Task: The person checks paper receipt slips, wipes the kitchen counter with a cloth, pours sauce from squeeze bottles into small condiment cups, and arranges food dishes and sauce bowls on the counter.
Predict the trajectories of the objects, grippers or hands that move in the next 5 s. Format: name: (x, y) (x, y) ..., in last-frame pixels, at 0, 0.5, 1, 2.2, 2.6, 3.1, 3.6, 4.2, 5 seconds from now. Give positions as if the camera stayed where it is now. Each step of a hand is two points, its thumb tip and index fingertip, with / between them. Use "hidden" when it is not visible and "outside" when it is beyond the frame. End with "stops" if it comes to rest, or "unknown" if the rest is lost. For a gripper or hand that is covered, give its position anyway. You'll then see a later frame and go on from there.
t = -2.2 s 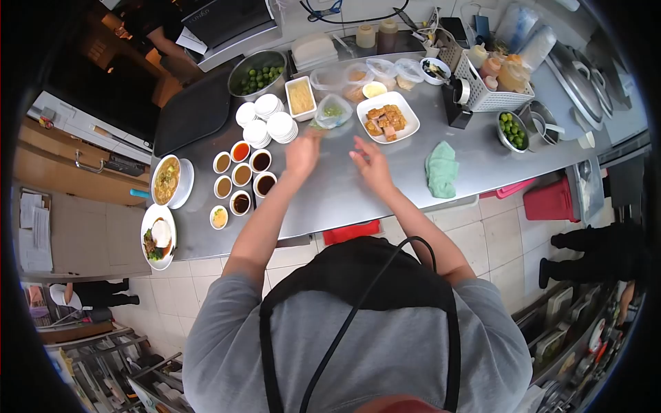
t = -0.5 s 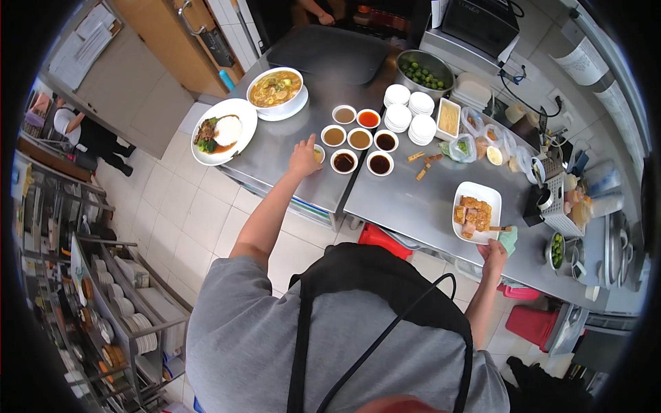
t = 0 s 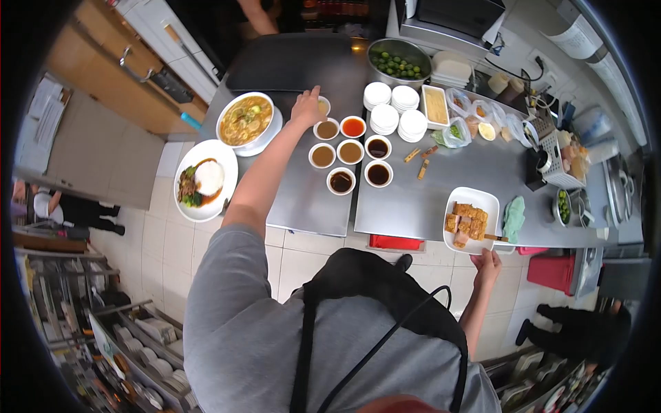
white square plate of roast pork: (471, 220) (435, 218) (304, 204) (299, 196) stops
small white cup of yellow sauce: (321, 106) (348, 99) stops
wooden clothespin: (496, 237) (469, 233) (337, 190) hidden hidden hidden hidden hidden hidden
left hand: (324, 120)/(317, 86) (354, 109)/(344, 84) (266, 173)/(253, 158) (618, 290)/(620, 303) unknown
right hand: (486, 249)/(482, 249) (459, 246)/(455, 244) (339, 208)/(336, 210) (532, 199)/(530, 192) (557, 172)/(554, 166) (619, 126)/(626, 116) unknown

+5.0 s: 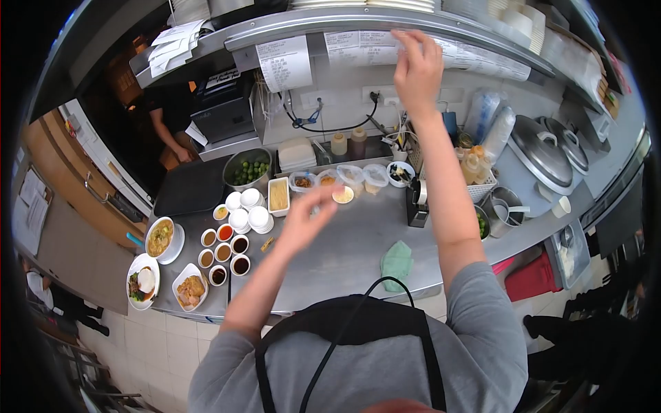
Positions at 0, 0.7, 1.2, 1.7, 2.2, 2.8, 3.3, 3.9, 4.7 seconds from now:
green cloth: (397, 265) (397, 265) (397, 265) (397, 265) (389, 266) (347, 258) (476, 275) (404, 265) (404, 265)
left hand: (335, 205)/(342, 190) (369, 73)/(365, 67) (365, 68)/(367, 64) (342, 139)/(341, 136) (304, 259)/(307, 259) (332, 257)/(336, 259) (319, 259)/(324, 260) (354, 222)/(357, 222) (482, 85)/(480, 75)
right hand: (404, 56)/(393, 31) (402, 40)/(404, 6) (405, 39)/(406, 7) (388, 89)/(390, 62) (385, 263)/(384, 249) (339, 265)/(336, 254) (473, 272)/(478, 267) (408, 224)/(413, 211) (506, 93)/(505, 84)

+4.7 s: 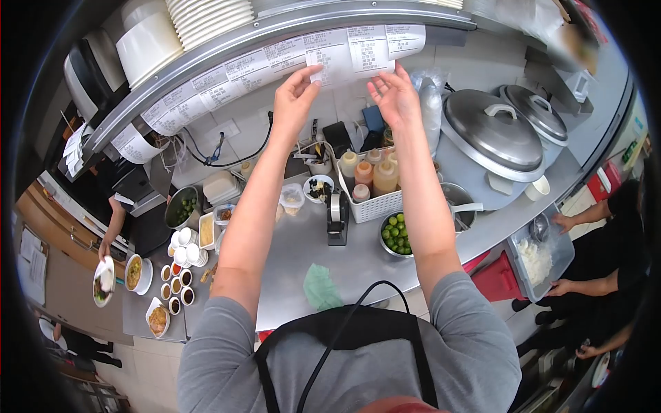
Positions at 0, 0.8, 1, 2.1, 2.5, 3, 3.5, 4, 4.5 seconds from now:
small white condiment cup: hidden (181, 256) (180, 257) (241, 299) (243, 300) (233, 282) (227, 282) (227, 272) (238, 262)
squeeze bottle of yellow-orange sauce: hidden hidden hidden (400, 160) (383, 147) (310, 179) (271, 254) (252, 244) (259, 226)
left hand: (320, 83)/(321, 69) (204, 264)/(203, 259) (179, 260)/(175, 261) (231, 300)/(229, 300) (234, 302)/(231, 302) (228, 290)/(227, 283) (218, 289)/(221, 282) (217, 278)/(220, 271) (226, 267)/(232, 261)
right hand: (382, 75)/(390, 61) (319, 241)/(319, 242) (293, 255)/(296, 260) (392, 164)/(398, 153) (380, 147)/(391, 115) (340, 169)/(337, 167) (272, 250)/(272, 231) (260, 255)/(250, 230) (262, 236)/(241, 238)

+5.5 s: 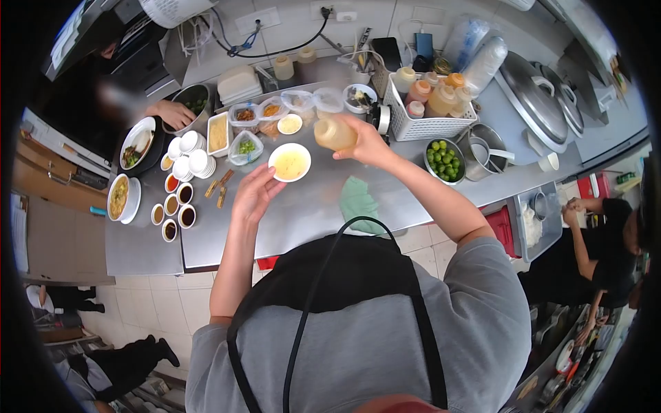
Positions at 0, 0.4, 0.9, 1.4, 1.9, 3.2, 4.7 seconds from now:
green cloth: (359, 206) (359, 206) (359, 206) (359, 206) (359, 206) (356, 201) (269, 228)
small white condiment cup: (289, 162) (273, 179) (255, 183) (248, 187) (244, 184) (201, 236) (194, 241)
squeeze bottle of yellow-orange sauce: (337, 134) (447, 48) (445, 94) hidden hidden hidden hidden
left hand: (272, 168)/(278, 162) (258, 187)/(262, 181) (243, 193)/(246, 188) (237, 195)/(240, 192) (235, 192)/(237, 190) (196, 245)/(198, 242) (189, 252)/(190, 249)
right hand: (340, 153)/(332, 122) (433, 50)/(451, 35) (438, 82)/(450, 84) (254, 137)/(254, 137) (243, 142)/(243, 139) (335, 203)/(331, 192) (259, 240)/(246, 232)

